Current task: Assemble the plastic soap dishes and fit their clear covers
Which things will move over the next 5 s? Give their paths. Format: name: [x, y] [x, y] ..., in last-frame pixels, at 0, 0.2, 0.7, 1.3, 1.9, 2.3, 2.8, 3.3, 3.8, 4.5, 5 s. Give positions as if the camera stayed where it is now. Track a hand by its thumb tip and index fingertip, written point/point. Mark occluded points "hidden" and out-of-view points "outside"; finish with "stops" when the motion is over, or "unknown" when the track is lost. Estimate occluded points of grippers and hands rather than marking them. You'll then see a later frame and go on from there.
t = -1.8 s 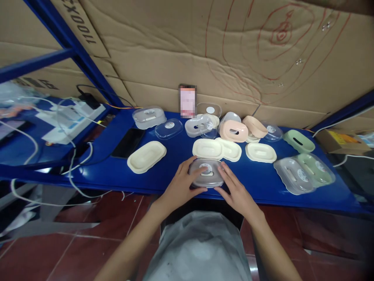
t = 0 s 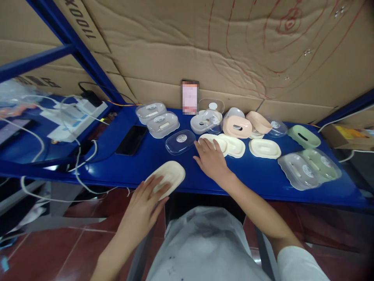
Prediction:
cream soap dish base: [167, 179] [183, 178] [187, 163] [184, 163] [187, 161] stops
cream soap dish base: [213, 144] [216, 154] [223, 168] [215, 180] [217, 172] [222, 165] hidden hidden hidden hidden hidden
peach slotted soap dish insert: [237, 127] [237, 127] [237, 127] [224, 168] [219, 169] [221, 164] [220, 163] [223, 164] [226, 163] [225, 164] [181, 120]
clear cover with sticker: [181, 141] [181, 141] [181, 141] [181, 141] [181, 141] [183, 138] [222, 158] [226, 160] [228, 161] [227, 162] [182, 116]
left hand: [164, 198]/[172, 185] [174, 194]/[187, 183] [204, 185]/[213, 175] [206, 182]/[212, 173] [198, 172]/[201, 166] [184, 147]/[181, 133] [206, 172]/[217, 153] [223, 177]/[227, 155] [227, 177]/[232, 156] [223, 177]/[232, 157] [185, 129]/[177, 109]
right hand: [196, 156]/[194, 142] [214, 167]/[206, 158] [239, 138]/[236, 130] [221, 189]/[214, 175] [221, 187]/[211, 177] [226, 180]/[219, 166] [227, 179]/[239, 154] [228, 176]/[233, 154] [234, 175]/[238, 155] [232, 176]/[235, 158] [231, 175]/[237, 154]

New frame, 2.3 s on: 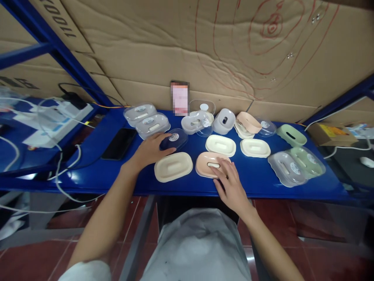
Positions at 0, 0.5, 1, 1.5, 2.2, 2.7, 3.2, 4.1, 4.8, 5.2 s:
cream soap dish base: [174, 167] [174, 167] [174, 167] [174, 167] [174, 167] [174, 167] [174, 167] [187, 162] [185, 165] [182, 171]
peach slotted soap dish insert: [213, 165] [211, 164] [214, 164] [217, 164] [217, 165] [170, 121] [138, 108] [134, 109] stops
clear cover with sticker: [173, 140] [210, 161] [214, 162] [217, 161] [216, 162] [170, 118] [137, 103] [134, 104] stops
gray slotted soap dish insert: [225, 120] [225, 120] [225, 120] [225, 120] [225, 120] [225, 120] [225, 120] [225, 120] [192, 147] [180, 159]
left hand: [175, 149]/[172, 135] [198, 174]/[208, 154] [215, 178]/[218, 156] [218, 178]/[223, 156] [215, 178]/[223, 158] [174, 131]/[166, 111] [148, 115]/[136, 99] [185, 175]/[189, 169] [184, 178]/[178, 153] [185, 177]/[182, 170]
right hand: [218, 180]/[211, 167] [218, 179]/[229, 155] [220, 177]/[225, 154] [226, 175]/[229, 155] [223, 177]/[226, 158] [223, 175]/[228, 155] [222, 173]/[221, 157] [226, 147]/[223, 135] [215, 166]/[205, 159] [201, 171]/[191, 166]

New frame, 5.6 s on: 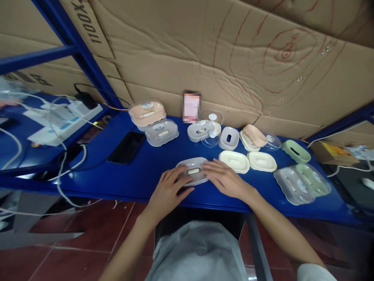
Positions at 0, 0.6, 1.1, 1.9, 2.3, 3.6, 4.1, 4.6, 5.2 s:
cream soap dish base: [234, 162] [234, 162] [234, 162] [234, 162] [234, 162] [221, 164] [222, 164] [215, 156] [215, 154]
gray slotted soap dish insert: [193, 171] [193, 174] [194, 175] [195, 175] [166, 135] [153, 126] stops
clear cover with sticker: [209, 133] [214, 140] [196, 170] [196, 173] [166, 131] [154, 121] stops
gray slotted soap dish insert: [198, 132] [198, 132] [198, 132] [198, 132] [198, 132] [196, 155] [212, 159] [216, 163] [214, 162]
left hand: [191, 186]/[192, 179] [188, 185]/[186, 165] [190, 186]/[181, 157] [191, 188]/[192, 167] [167, 150]/[155, 129] [198, 167]/[200, 161] [211, 171]/[217, 164] [210, 170]/[215, 167] [210, 174]/[216, 167]
right hand: [209, 175]/[200, 171] [212, 143]/[215, 135] [210, 185]/[201, 173] [205, 193]/[203, 177] [212, 186]/[208, 172] [227, 163]/[222, 148] [224, 157]/[219, 152] [217, 119]/[219, 108] [218, 150]/[211, 141]

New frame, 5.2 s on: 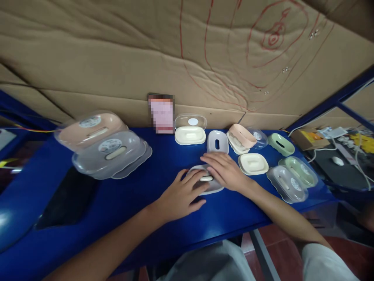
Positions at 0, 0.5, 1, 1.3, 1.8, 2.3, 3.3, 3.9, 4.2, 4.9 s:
cream soap dish base: [206, 180] [200, 173] [197, 167] hidden hidden hidden hidden hidden hidden hidden
cream soap dish base: [190, 136] [190, 136] [190, 136] [190, 136] [190, 136] [190, 136] [200, 158] [202, 171] [204, 163] [206, 164]
gray slotted soap dish insert: [206, 179] [200, 173] [196, 167] [197, 169] [196, 167] [190, 175] [146, 182] stops
clear cover with sticker: [191, 123] [193, 124] [198, 161] [198, 164] [197, 163] [191, 171] [147, 177] stops
gray slotted soap dish insert: [217, 144] [217, 144] [217, 144] [217, 144] [217, 144] [217, 144] [219, 144] [200, 159] [204, 159] [207, 162]
left hand: [204, 198]/[209, 188] [193, 186]/[198, 179] [191, 181]/[186, 151] [191, 182]/[191, 162] [192, 181]/[193, 160] [186, 191]/[190, 171] [195, 170]/[199, 167] [193, 176]/[198, 169] [199, 175]/[201, 163] [199, 177]/[202, 171]
right hand: [209, 168]/[199, 158] [203, 125]/[200, 122] [214, 171]/[204, 163] [210, 180]/[203, 169] [211, 175]/[200, 170] [210, 179]/[195, 178] [228, 152]/[222, 147] [212, 173]/[201, 169] [215, 171]/[204, 165] [214, 176]/[207, 169]

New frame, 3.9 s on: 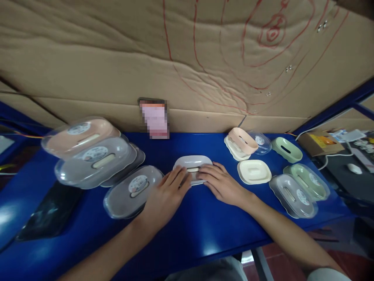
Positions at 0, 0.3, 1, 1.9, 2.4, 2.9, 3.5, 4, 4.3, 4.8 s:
cream soap dish base: [194, 181] [196, 173] [198, 173] [199, 175] hidden hidden hidden hidden hidden hidden
cream soap dish base: [237, 150] [237, 150] [237, 150] [228, 150] [220, 157] [220, 157] [223, 152] [208, 186] [205, 184] [201, 191]
gray slotted soap dish insert: [193, 168] [196, 168] [197, 172] [199, 174] [198, 174] [195, 171] [183, 148] stops
clear cover with sticker: [237, 148] [237, 148] [237, 148] [228, 148] [198, 168] [194, 167] [182, 144] stops
peach slotted soap dish insert: [243, 140] [243, 140] [243, 140] [243, 140] [243, 140] [243, 140] [243, 140] [239, 140] [222, 154] [200, 176]
left hand: [185, 185]/[192, 177] [191, 185]/[194, 172] [192, 187]/[195, 180] [192, 188]/[195, 183] [193, 187]/[195, 171] [189, 184]/[191, 171] [186, 187]/[198, 171] [193, 197]/[203, 191] [192, 197]/[201, 192] [194, 194]/[199, 187]
right hand: [207, 183]/[194, 178] [210, 181]/[197, 174] [209, 186]/[202, 178] [233, 151]/[232, 141] [206, 189]/[200, 172] [206, 183]/[195, 172] [212, 162]/[215, 143] [238, 151]/[239, 139] [227, 166]/[219, 158] [211, 194]/[198, 189]

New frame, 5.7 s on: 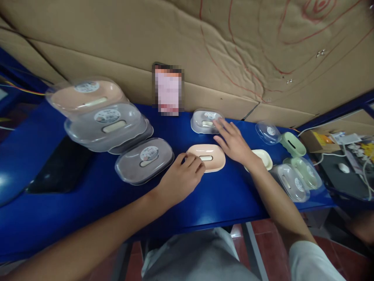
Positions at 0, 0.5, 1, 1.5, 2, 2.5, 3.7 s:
cream soap dish base: [262, 159] [237, 158] [243, 152] [243, 152] [243, 152] [243, 152] [209, 160]
peach slotted soap dish insert: [206, 158] [204, 154] [205, 154] [205, 153] [206, 152] [207, 153] [216, 115]
clear cover with sticker: [269, 133] [269, 133] [259, 132] [216, 153] [209, 150] [209, 151] [218, 111]
left hand: [199, 171]/[200, 166] [195, 167]/[198, 164] [197, 166]/[199, 164] [198, 165]/[205, 144] [198, 165]/[206, 146] [200, 165]/[206, 146] [206, 176]/[204, 171]
right hand: [216, 136]/[213, 122] [242, 161]/[236, 148] [248, 139]/[261, 127] [225, 170]/[218, 149] [218, 165]/[210, 149] [213, 170]/[204, 154] [248, 139]/[251, 132]

